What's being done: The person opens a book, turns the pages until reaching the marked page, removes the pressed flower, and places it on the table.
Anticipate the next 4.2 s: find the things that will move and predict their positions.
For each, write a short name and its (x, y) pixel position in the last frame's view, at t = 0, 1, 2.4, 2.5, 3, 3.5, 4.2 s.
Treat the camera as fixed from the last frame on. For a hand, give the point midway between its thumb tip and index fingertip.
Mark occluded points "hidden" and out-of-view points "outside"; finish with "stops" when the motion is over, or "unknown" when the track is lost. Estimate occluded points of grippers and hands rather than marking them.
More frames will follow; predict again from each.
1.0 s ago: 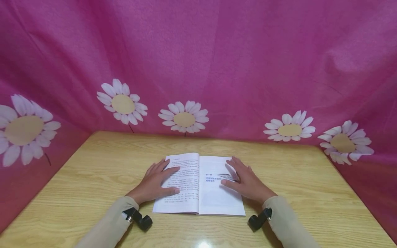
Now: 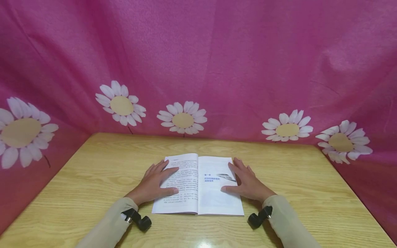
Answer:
right hand: (227, 172) (225, 171) (226, 169) (226, 169) (226, 171) (232, 163) (208, 182)

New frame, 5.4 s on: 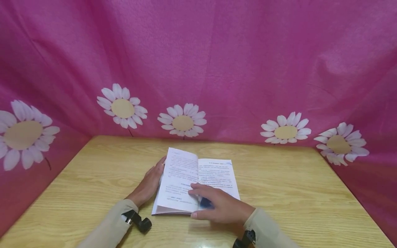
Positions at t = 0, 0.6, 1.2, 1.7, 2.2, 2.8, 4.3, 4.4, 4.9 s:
left hand: (169, 158) (179, 168) (183, 178) (183, 179) unknown
right hand: (193, 200) (192, 204) (211, 180) (227, 174) (228, 176) (226, 177) (230, 159) (229, 159) (214, 176)

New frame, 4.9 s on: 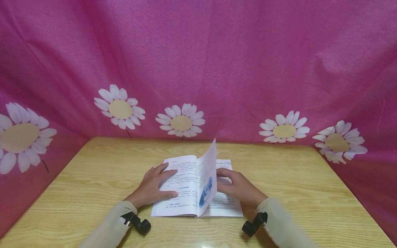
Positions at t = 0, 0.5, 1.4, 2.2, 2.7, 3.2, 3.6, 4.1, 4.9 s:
left hand: (181, 179) (181, 179) (172, 166) (166, 158) (171, 161) (182, 179) unknown
right hand: (212, 176) (203, 184) (197, 192) (194, 199) unknown

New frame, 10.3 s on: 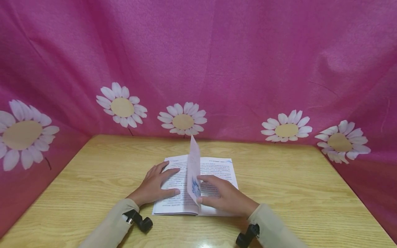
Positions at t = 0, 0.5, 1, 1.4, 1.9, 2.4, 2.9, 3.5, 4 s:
left hand: (183, 177) (172, 161) (170, 159) (173, 160) (183, 177) unknown
right hand: (199, 185) (195, 192) (192, 197) (191, 199) (191, 198) (209, 177) (227, 168) (228, 174) unknown

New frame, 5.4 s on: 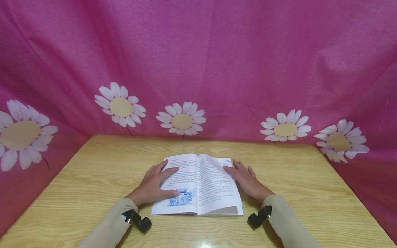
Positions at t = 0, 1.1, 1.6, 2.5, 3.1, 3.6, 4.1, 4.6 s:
right hand: (227, 165) (233, 159) (215, 172) (198, 187) (195, 192) (193, 195) (192, 198) (192, 199)

